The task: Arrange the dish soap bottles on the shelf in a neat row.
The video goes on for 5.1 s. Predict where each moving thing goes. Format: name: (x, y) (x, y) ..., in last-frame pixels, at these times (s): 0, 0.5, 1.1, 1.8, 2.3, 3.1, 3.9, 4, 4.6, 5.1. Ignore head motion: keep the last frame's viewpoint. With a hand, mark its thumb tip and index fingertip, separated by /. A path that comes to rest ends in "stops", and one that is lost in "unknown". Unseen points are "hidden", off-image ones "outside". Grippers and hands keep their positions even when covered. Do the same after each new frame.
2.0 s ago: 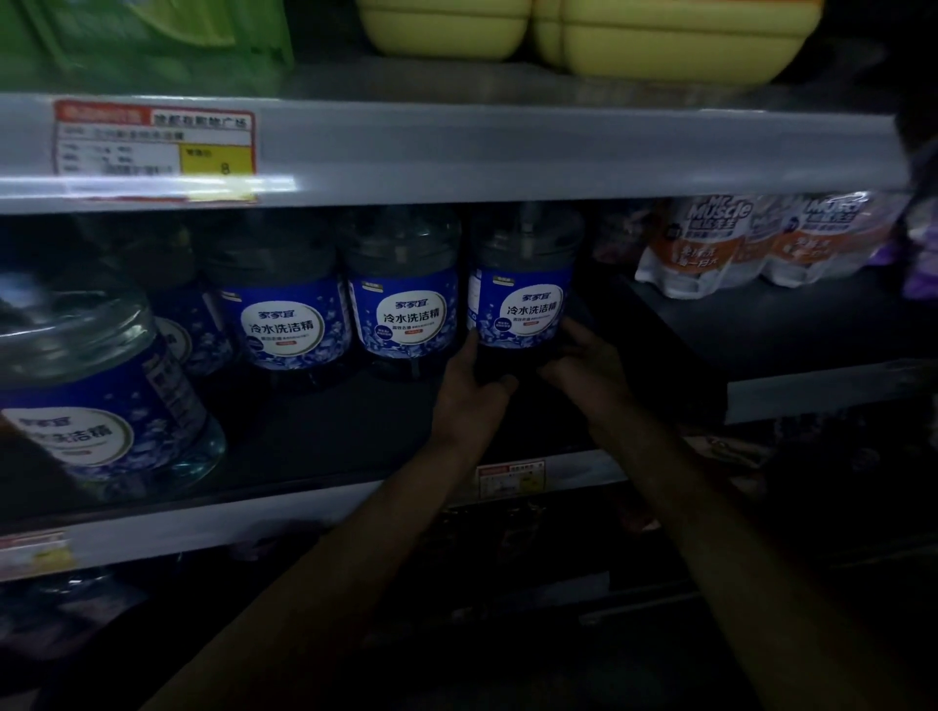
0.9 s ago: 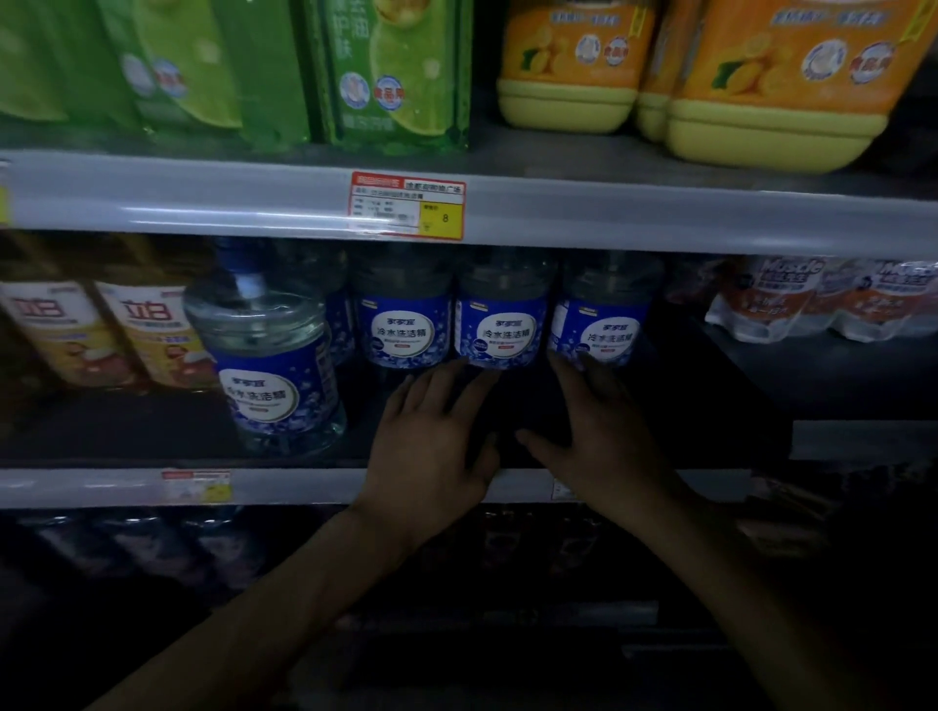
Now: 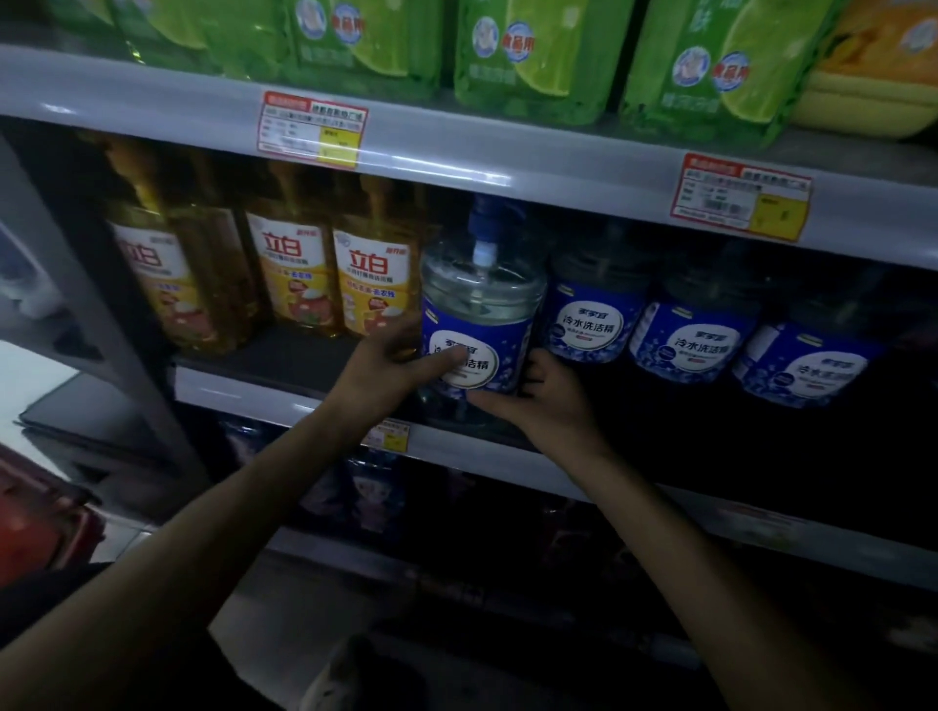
left hand: (457, 359)/(452, 325) (482, 356)/(458, 325) (477, 369)/(446, 353) (642, 426)/(622, 353) (674, 429)/(663, 367) (617, 419)/(634, 362) (456, 367)/(429, 343) (457, 364)/(430, 343) (363, 415)/(351, 357) (77, 538)/(76, 447)
right hand: (469, 397)/(500, 355) (485, 390)/(504, 349) (502, 396)/(531, 350) (658, 423)/(694, 351) (728, 420)/(761, 360) (668, 416)/(714, 337) (475, 389)/(519, 341) (474, 390)/(521, 343) (393, 441)/(425, 362) (178, 470)/(185, 345)

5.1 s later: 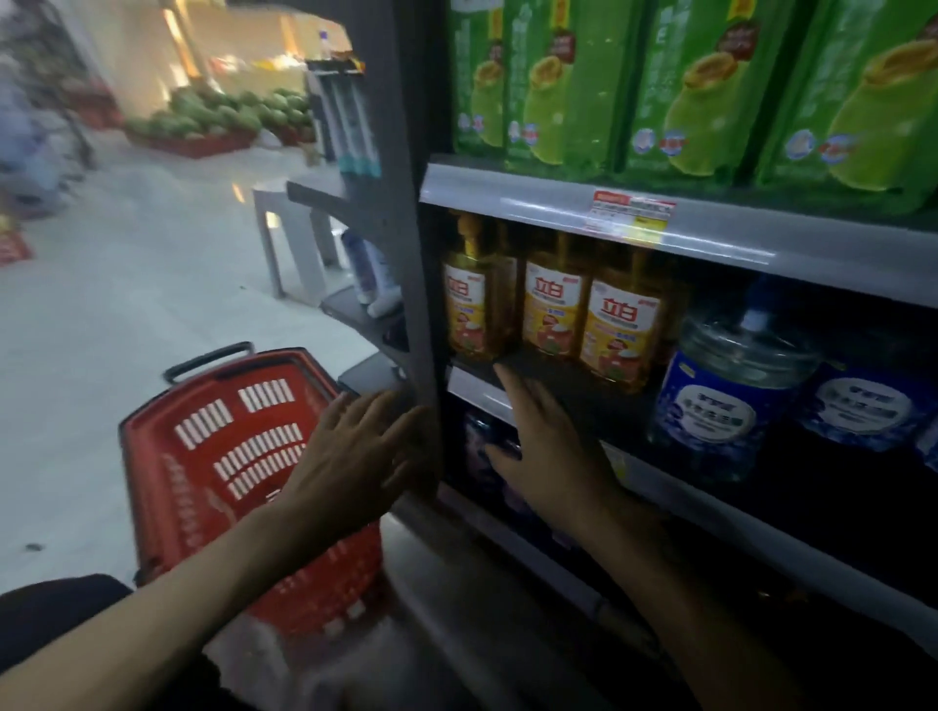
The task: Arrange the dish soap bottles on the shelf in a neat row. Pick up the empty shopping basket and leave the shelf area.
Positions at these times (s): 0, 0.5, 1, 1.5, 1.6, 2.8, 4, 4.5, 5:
red plastic shopping basket: (249, 476) (249, 476) (271, 479) (316, 510) (312, 510) (85, 473) outside outside outside
left hand: (415, 464)/(418, 407) (324, 564)/(311, 515) (358, 568)/(348, 553) (183, 504)/(147, 466) (176, 507)/(132, 483) outside outside outside outside
right hand: (480, 439)/(500, 356) (390, 508)/(381, 446) (368, 494)/(384, 507) (442, 505)/(474, 454) (437, 501)/(470, 450) (339, 393)/(369, 380) outside outside outside

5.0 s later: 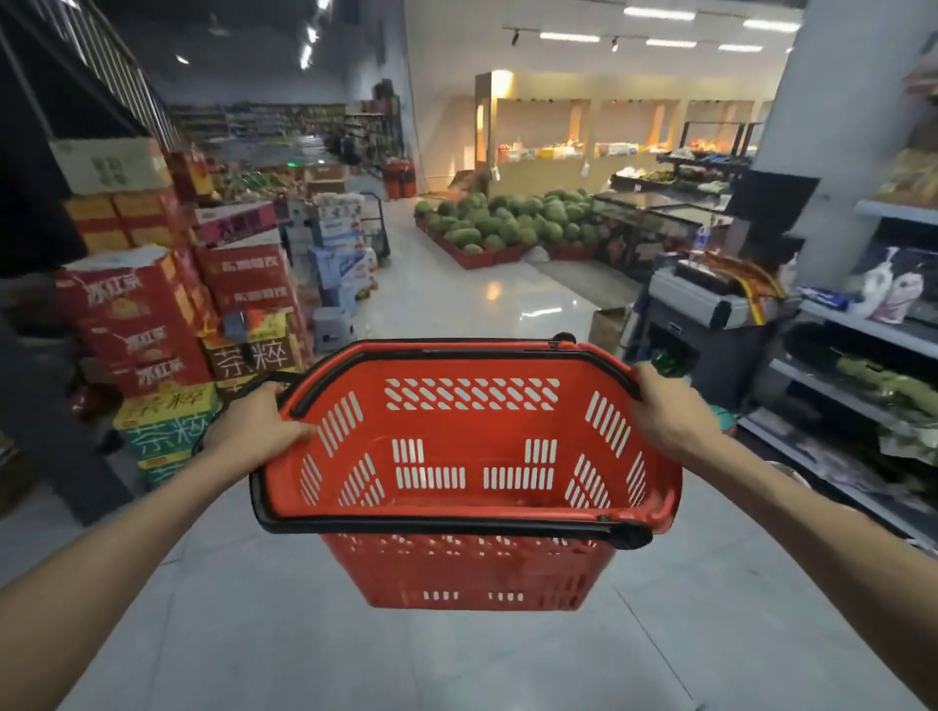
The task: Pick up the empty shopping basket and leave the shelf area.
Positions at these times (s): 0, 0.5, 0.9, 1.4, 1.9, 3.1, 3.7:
red plastic shopping basket: (469, 466) (468, 292) (449, 249) (454, 227) (428, 215) (432, 230) (430, 275)
left hand: (327, 424)/(295, 401) (385, 271)/(361, 258) (387, 238)/(371, 228) (409, 218)/(395, 216) (394, 208)/(385, 211) (410, 235)/(405, 241) (408, 278)/(405, 281)
right hand: (621, 386)/(631, 382) (558, 254)/(564, 242) (510, 218)/(516, 210) (492, 206)/(499, 200) (458, 199)/(463, 196) (454, 219)/(460, 218) (454, 269)/(456, 270)

